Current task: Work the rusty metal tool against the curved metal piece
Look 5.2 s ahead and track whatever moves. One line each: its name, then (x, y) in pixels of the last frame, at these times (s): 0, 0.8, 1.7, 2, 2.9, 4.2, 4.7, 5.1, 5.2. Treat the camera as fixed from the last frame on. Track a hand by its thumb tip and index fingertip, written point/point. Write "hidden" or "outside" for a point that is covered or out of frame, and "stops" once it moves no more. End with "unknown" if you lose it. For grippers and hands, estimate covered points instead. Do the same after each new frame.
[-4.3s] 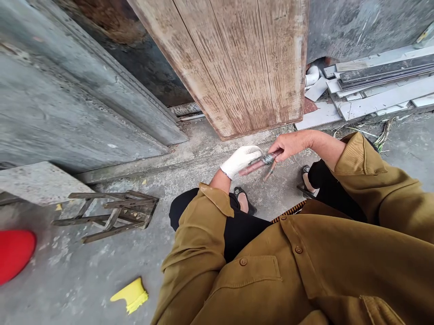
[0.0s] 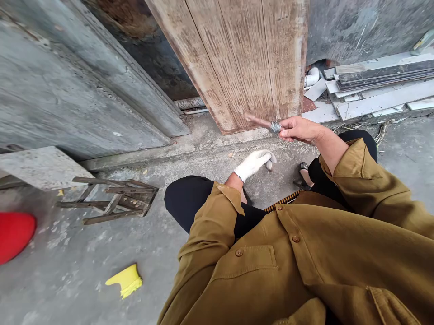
rusty metal rod with wire wrap: (275, 127) (269, 145) (273, 159) (270, 141) (289, 101) (268, 130) (275, 116) (277, 107) (270, 117)
thick curved metal piece: (269, 161) (266, 165) (264, 156) (263, 155) (261, 149) (242, 154) (247, 150) (252, 161) (250, 164)
left hand: (276, 155)/(276, 162) (271, 164)/(271, 168) (269, 158)/(269, 158) unknown
right hand: (277, 137)/(282, 137) (276, 154)/(281, 152) (283, 165)/(280, 164) (274, 151)/(273, 151) (292, 113)/(279, 110) (268, 136)/(272, 138) (277, 125)/(273, 127) (272, 110)/(275, 116) (267, 121)/(271, 124)

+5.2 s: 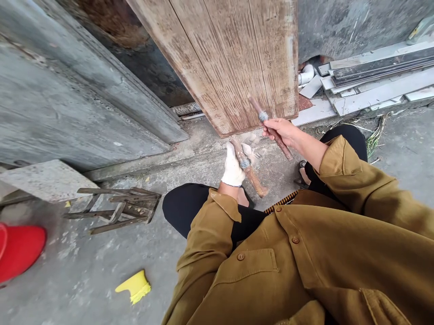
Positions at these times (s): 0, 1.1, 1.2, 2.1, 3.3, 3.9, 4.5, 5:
rusty metal rod with wire wrap: (264, 118) (248, 136) (248, 132) (270, 156) (264, 129) (253, 138) (261, 157) (247, 160)
thick curved metal piece: (247, 166) (243, 155) (249, 157) (243, 156) (251, 154) (255, 160) (241, 156) (223, 160)
left hand: (225, 140)/(245, 149) (242, 140)/(242, 142) (249, 141)/(252, 145) (250, 159)/(251, 162) (256, 158)/(259, 162) (259, 155)/(260, 160) (250, 163)/(249, 166) (232, 165)/(234, 167)
right hand: (262, 123)/(266, 125) (251, 145)/(256, 147) (250, 140)/(255, 143) (277, 157)/(279, 156) (267, 136)/(270, 137) (256, 146)/(262, 147) (271, 162)/(274, 157) (259, 164)/(262, 162)

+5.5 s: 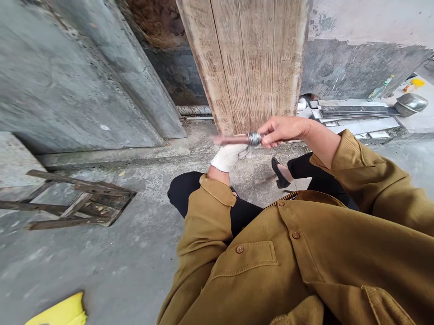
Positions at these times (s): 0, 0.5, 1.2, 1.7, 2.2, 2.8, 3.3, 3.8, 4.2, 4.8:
rusty metal rod with wire wrap: (254, 139) (264, 127) (273, 116) (274, 118) (270, 147) (269, 127) (274, 141) (269, 128) (273, 125) (272, 128)
thick curved metal piece: (249, 147) (255, 145) (261, 131) (266, 139) (256, 138) (263, 140) (260, 137) (259, 138) (268, 146) (258, 141)
right hand: (262, 149)/(266, 150) (269, 132)/(271, 132) (277, 121)/(280, 125) (278, 123)/(279, 125) (279, 149)/(276, 150) (273, 132)/(268, 134) (281, 144)/(279, 144) (272, 132)/(275, 138) (277, 128)/(278, 129) (277, 134)/(279, 137)

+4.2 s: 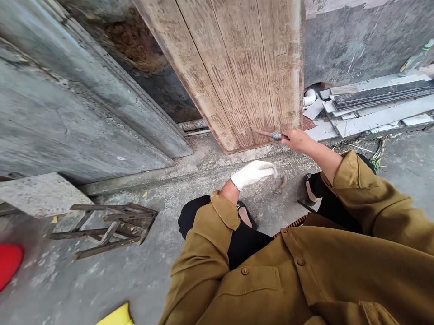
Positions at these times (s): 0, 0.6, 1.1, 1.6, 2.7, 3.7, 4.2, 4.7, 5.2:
rusty metal rod with wire wrap: (276, 136) (273, 148) (276, 149) (277, 167) (280, 177) (273, 170) (275, 150) (273, 152) (279, 159)
thick curved metal piece: (271, 168) (260, 160) (269, 165) (263, 162) (248, 153) (251, 157) (266, 165) stops
left hand: (273, 172)/(274, 176) (265, 160)/(266, 164) (274, 169)/(273, 175) (269, 163)/(268, 165) (252, 149)/(253, 154) (255, 158)/(255, 163) (272, 167)/(271, 173) (267, 163)/(267, 168) (268, 167)/(267, 172)
right hand: (282, 141)/(283, 139) (280, 156)/(282, 157) (282, 153)/(284, 151) (287, 172)/(287, 171) (291, 180)/(291, 179) (284, 174)/(285, 173) (281, 155)/(282, 154) (280, 160)/(280, 160) (287, 162)/(287, 162)

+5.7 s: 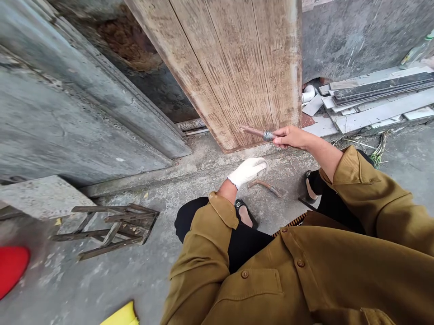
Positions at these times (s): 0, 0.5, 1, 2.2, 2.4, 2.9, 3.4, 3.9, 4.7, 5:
rusty metal rod with wire wrap: (268, 136) (281, 167) (271, 153) (273, 138) (280, 166) (270, 149) (277, 183) (276, 131) (271, 154) (272, 144)
thick curved metal piece: (262, 166) (263, 169) (260, 165) (270, 170) (262, 165) (263, 177) (256, 176) (267, 177) (258, 173) (262, 174)
left hand: (267, 165)/(267, 170) (267, 169)/(265, 173) (267, 162)/(267, 167) (275, 171)/(274, 177) (267, 166)/(267, 171) (270, 175)/(270, 182) (261, 174)/(260, 179) (273, 177)/(272, 183) (261, 171)/(263, 176) (266, 173)/(267, 177)
right hand: (272, 144)/(272, 147) (289, 168)/(289, 169) (278, 159)/(282, 159) (279, 143)/(281, 143) (288, 167)/(289, 168) (274, 154)/(278, 156) (284, 185)/(285, 184) (274, 136)/(277, 140) (277, 162)/(277, 163) (277, 150)/(279, 150)

